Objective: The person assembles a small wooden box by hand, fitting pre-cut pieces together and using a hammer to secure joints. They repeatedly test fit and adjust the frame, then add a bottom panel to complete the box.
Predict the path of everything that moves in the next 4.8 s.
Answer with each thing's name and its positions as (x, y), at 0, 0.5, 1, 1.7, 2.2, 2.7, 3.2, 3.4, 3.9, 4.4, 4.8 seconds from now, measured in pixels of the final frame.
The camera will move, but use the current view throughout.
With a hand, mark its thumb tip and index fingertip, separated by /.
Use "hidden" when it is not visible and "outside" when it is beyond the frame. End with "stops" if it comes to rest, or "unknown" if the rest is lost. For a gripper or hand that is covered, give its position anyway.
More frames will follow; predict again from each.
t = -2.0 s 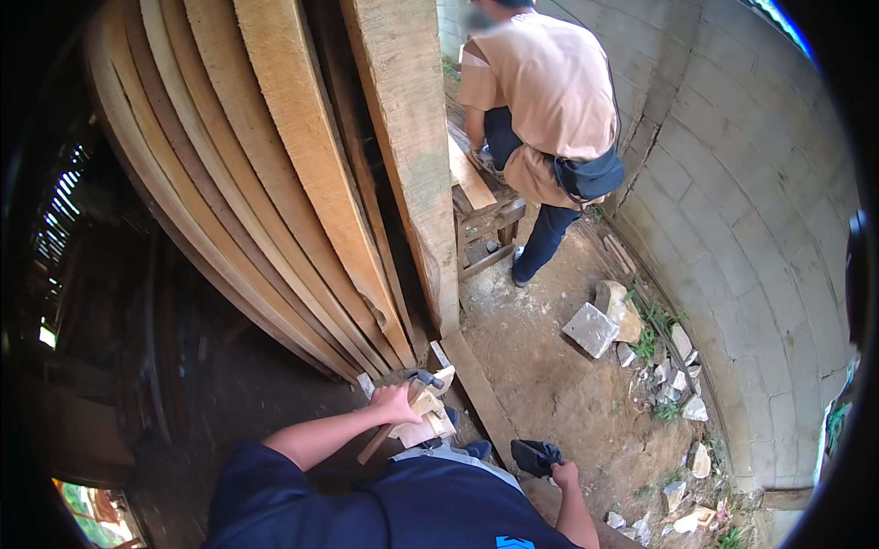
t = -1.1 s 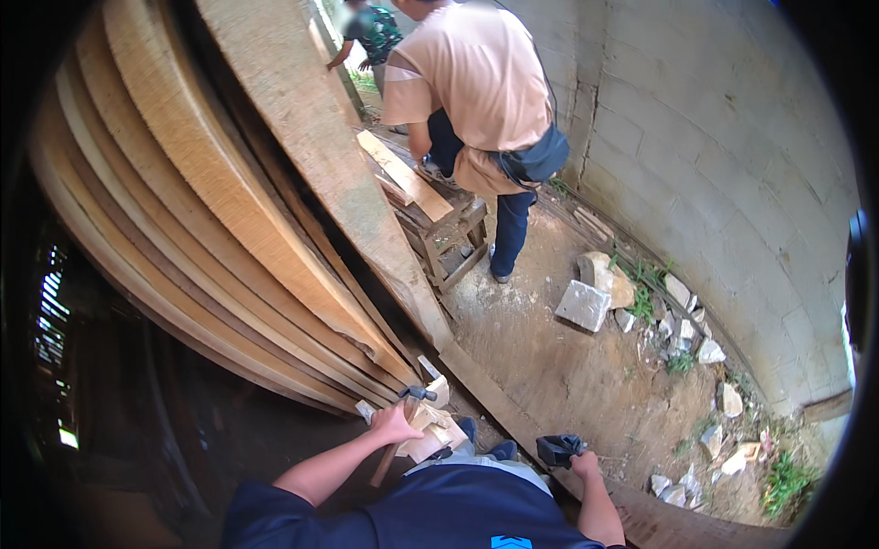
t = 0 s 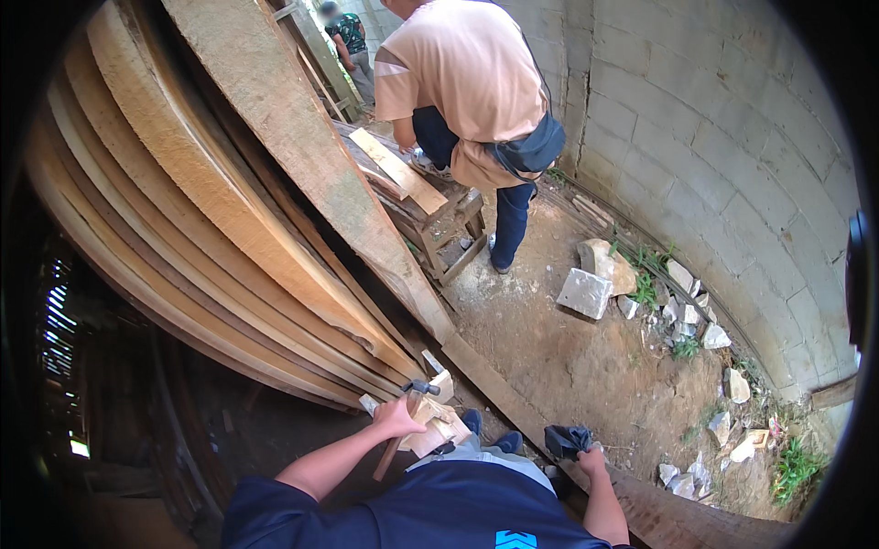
claw hammer with wooden handle: (401, 425) (402, 422) (424, 407) (476, 345) (482, 297) (525, 262) (599, 188) (611, 164) (592, 136) (549, 130) (521, 115)
black plastic bag: (567, 441) (564, 447) (570, 444) (583, 433) (629, 389) (681, 326) (699, 347) (712, 324) (711, 160) (625, 70) (622, 65)
square open wooden frame: (427, 416) (431, 417) (455, 396) (500, 345) (511, 289) (551, 265) (619, 193) (634, 170) (607, 135) (557, 122) (526, 107)
small wooden stool with three-plank top: (438, 383) (440, 384) (463, 361) (508, 299) (513, 259) (556, 238) (620, 170) (631, 144) (596, 113) (530, 109) (498, 98)
wooden board with two end blocks: (442, 431) (446, 433) (472, 410) (520, 349) (527, 300) (561, 277) (632, 206) (646, 180) (618, 140) (565, 123) (537, 107)
left hand: (424, 429)/(403, 401) (423, 429)/(403, 397) (444, 419)/(418, 377) (499, 362)/(471, 328) (507, 301)/(483, 283) (548, 266)/(530, 252) (621, 191)/(596, 183) (633, 163)/(609, 159) (609, 127)/(589, 132) (558, 118)/(540, 127) (526, 103)/(510, 116)
right hand: (580, 454)/(584, 455) (579, 458)/(582, 460) (583, 454)/(585, 457) (598, 443)/(597, 448) (652, 389)/(654, 394) (704, 362)/(706, 368) (717, 338)/(718, 345) (732, 319)/(733, 325) (737, 161)/(736, 155) (655, 41)/(650, 38) (649, 37)/(642, 31)

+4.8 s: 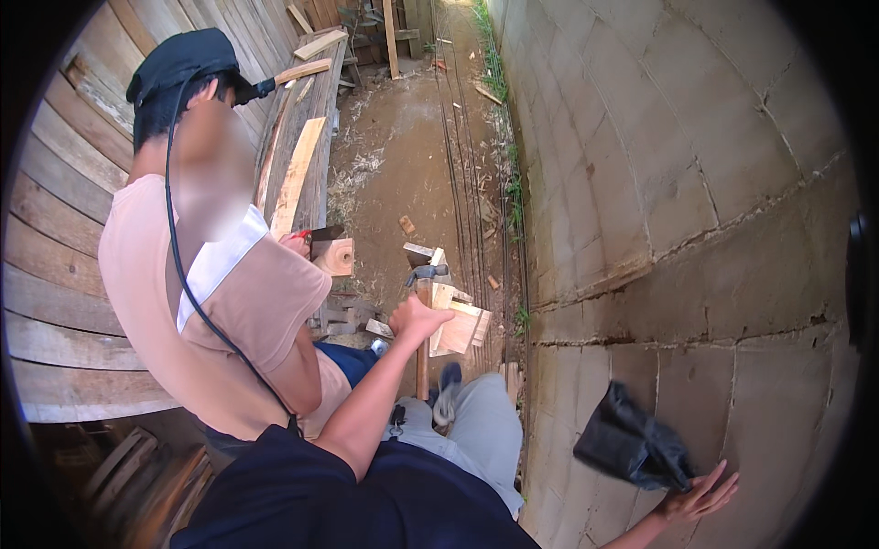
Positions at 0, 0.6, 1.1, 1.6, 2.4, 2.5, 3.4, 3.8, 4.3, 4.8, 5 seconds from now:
claw hammer with wooden handle: (423, 327) (438, 251) (439, 192) (419, 131) (359, 65) (353, 58) (335, 49) (380, 42) (426, 54) (454, 65) (463, 65)
black plastic bag: (632, 443) (613, 444) (639, 408) (635, 171) (480, 46) (471, 46) (364, 40) (369, 53) (356, 59) (362, 76) (372, 82)
square open wooden frame: (450, 314) (467, 242) (467, 186) (440, 126) (371, 55) (362, 48) (321, 49) (360, 45) (402, 57) (432, 73) (443, 73)
small wooden stool with three-plank top: (429, 265) (453, 194) (453, 146) (430, 97) (352, 46) (343, 40) (291, 66) (341, 66) (401, 81) (432, 91) (441, 91)
wooden board with two end blocks: (466, 328) (486, 254) (481, 198) (452, 131) (384, 53) (373, 45) (325, 43) (357, 40) (396, 53) (419, 71) (428, 73)
left hand: (450, 314)/(417, 306) (466, 237)/(434, 235) (463, 179)/(438, 183) (441, 119)/(419, 124) (371, 52)/(355, 65) (365, 43)/(351, 57) (327, 42)/(322, 61) (363, 39)/(374, 55) (407, 52)/(424, 68) (437, 65)/(456, 81) (446, 65)/(467, 81)
right hand: (715, 480)/(729, 462) (704, 474)/(722, 467) (731, 411)/(742, 411) (662, 101)/(650, 95) (495, 11)/(486, 13) (482, 8)/(476, 13) (370, 19)/(372, 22) (364, 30)/(366, 34) (353, 36)/(349, 35) (352, 48)/(347, 52) (360, 56)/(356, 60)

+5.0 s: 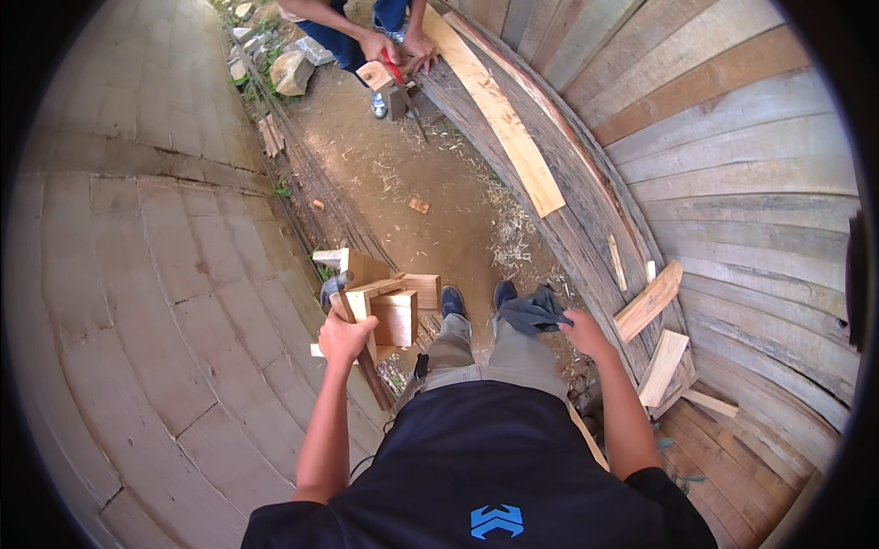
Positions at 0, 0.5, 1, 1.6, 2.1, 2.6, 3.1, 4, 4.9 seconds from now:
claw hammer with wooden handle: (356, 336) (357, 357) (373, 347) (404, 332) (426, 320) (430, 310) (431, 286) (414, 269) (412, 323)
black plastic bag: (533, 312) (561, 256) (597, 196) (600, 209) stops
square open wooden frame: (380, 313) (382, 325) (404, 320) (437, 303) (456, 302) (454, 293) (457, 274) (445, 264) (474, 288)
small wooden stool with three-plank top: (358, 272) (362, 290) (387, 281) (430, 259) (457, 249) (458, 252) (462, 246) (456, 239) (425, 240)
wooden board with two end blocks: (405, 307) (412, 321) (433, 315) (462, 301) (481, 299) (476, 292) (478, 276) (470, 265) (501, 273)
left hand: (373, 321)/(344, 314) (370, 336)/(346, 329) (392, 330)/(365, 324) (426, 313)/(395, 305) (448, 306)/(415, 296) (450, 297)/(426, 291) (445, 275)/(434, 272) (420, 245)/(419, 255) (427, 311)/(419, 308)
right hand: (562, 326)/(566, 319) (611, 255)/(618, 251) (649, 233)/(658, 220) (551, 321)/(555, 290) (472, 304)/(495, 283) (464, 301)/(475, 290) (460, 277)/(474, 278) (448, 264)/(467, 264) (488, 288)/(498, 272)

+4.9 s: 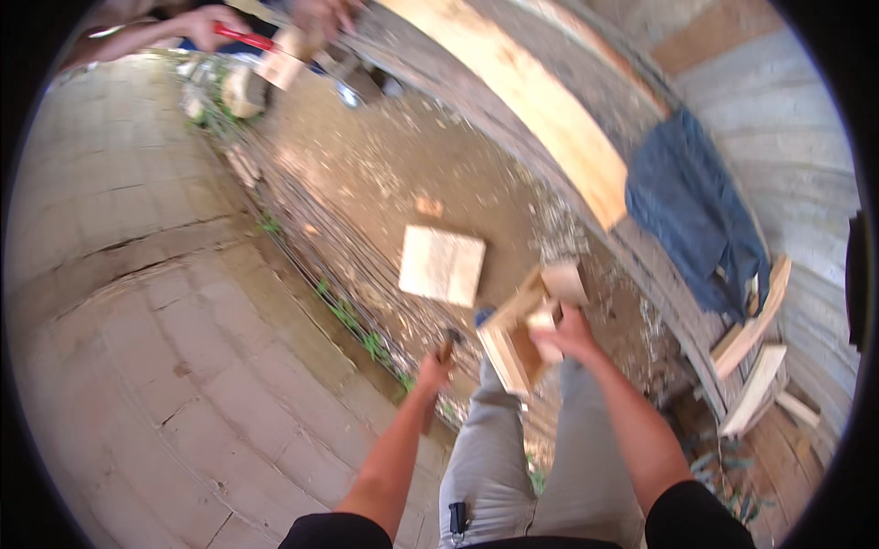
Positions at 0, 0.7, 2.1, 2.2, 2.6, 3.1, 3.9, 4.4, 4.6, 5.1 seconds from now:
claw hammer with wooden handle: (438, 377) (367, 427) (383, 501) (386, 501) (395, 503) (381, 490) (384, 494) (370, 502) (374, 503) (346, 459)
square open wooden frame: (514, 336) (473, 392) (548, 141) (550, 143) (572, 151) (570, 165) (574, 170) (576, 171) (586, 165) (519, 240)
wooden board with two end blocks: (552, 309) (559, 411) (625, 54) (632, 62) (639, 69) (638, 84) stops
left hand: (456, 360)/(447, 355) (394, 407)/(385, 405) (389, 476)/(387, 481) (394, 477)/(392, 481) (398, 485)/(397, 490) (393, 486)/(389, 491) (395, 493)/(390, 491) (385, 497)/(380, 501) (387, 498)/(382, 502) (357, 435)/(328, 409)
right hand: (535, 335)/(548, 306) (519, 398)/(552, 344) (566, 127)/(596, 94) (559, 130)/(593, 94) (584, 145)/(604, 109) (577, 159)/(600, 123) (602, 201)/(608, 214) (585, 208)/(579, 223) (600, 204)/(591, 221) (557, 259)/(566, 260)

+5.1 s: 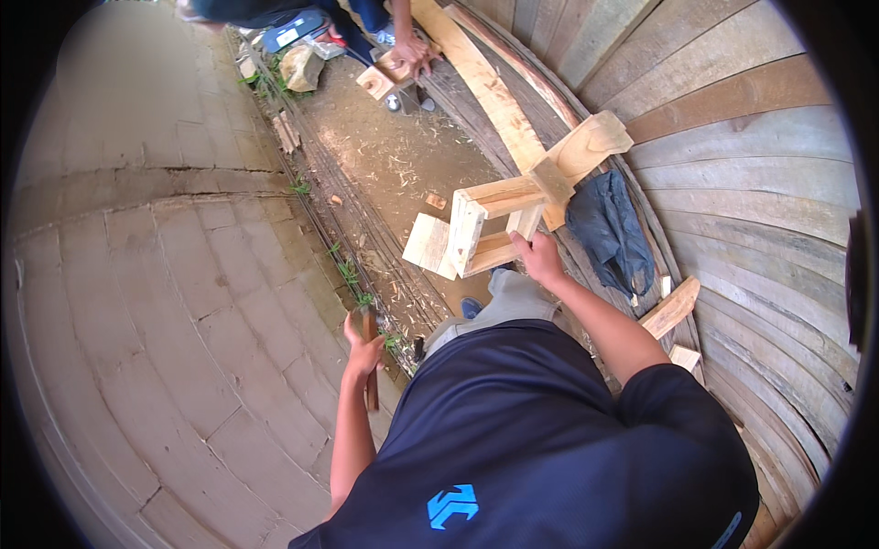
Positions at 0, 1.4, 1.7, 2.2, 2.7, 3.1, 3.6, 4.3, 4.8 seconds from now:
claw hammer with wooden handle: (368, 354) (434, 395) (435, 402) (396, 376) (408, 343) (436, 314) (433, 274) (467, 271) (411, 280)
square open wooden frame: (496, 224) (436, 366) (437, 373) (410, 339) (440, 325) (468, 298) (452, 278) (494, 286) (453, 286)
small wooden stool with three-plank top: (431, 246) (431, 246) (434, 246) (487, 276) (548, 330) (564, 364) (564, 349) stops
left hand: (382, 333)/(360, 319) (435, 378)/(437, 383) (435, 386)/(438, 388) (399, 352)/(398, 356) (431, 332)/(421, 333) (459, 308)/(448, 303) (446, 284)/(439, 271) (484, 292)/(474, 276) (444, 293)/(426, 276)
right hand: (513, 234)/(519, 238) (469, 253)/(487, 256) (455, 251)/(460, 247) (490, 289)/(495, 290) (542, 334)/(540, 337) (558, 367)/(554, 366) (523, 360)/(524, 361) (502, 405)/(506, 400) (523, 420)/(528, 415)

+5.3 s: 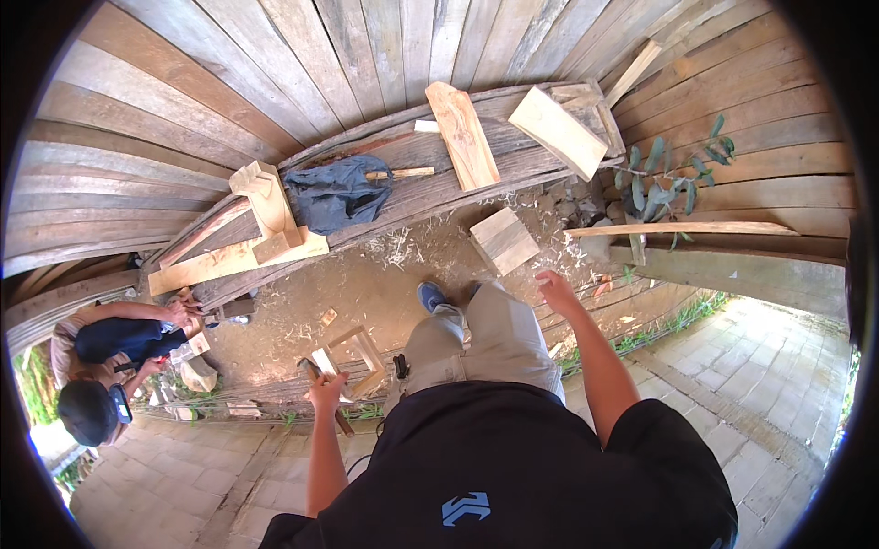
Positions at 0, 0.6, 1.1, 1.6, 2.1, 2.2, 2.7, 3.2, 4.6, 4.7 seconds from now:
claw hammer with wooden handle: (325, 395) (376, 359) (414, 342) (393, 367) (387, 407) (382, 404) (353, 432) (370, 475) (306, 404) (303, 400)
square open wooden frame: (349, 365) (406, 304) (446, 281) (505, 221) (506, 193) (478, 197) (341, 292) (286, 310) (405, 235) (425, 234)
left hand: (346, 374)/(337, 381) (389, 320)/(389, 334) (430, 299)/(426, 312) (400, 335)/(400, 331) (378, 384)/(378, 375) (376, 386)/(373, 374) (345, 415)/(341, 406) (364, 460)/(361, 455) (308, 391)/(308, 378) (306, 388)/(302, 376)
right hand: (543, 287)/(537, 279) (479, 276)/(477, 261) (470, 269)/(459, 263) (519, 228)/(517, 229) (521, 203)/(515, 204) (500, 205)/(493, 203) (350, 280)/(350, 263) (282, 293)/(275, 252) (417, 248)/(422, 248) (438, 248)/(440, 252)

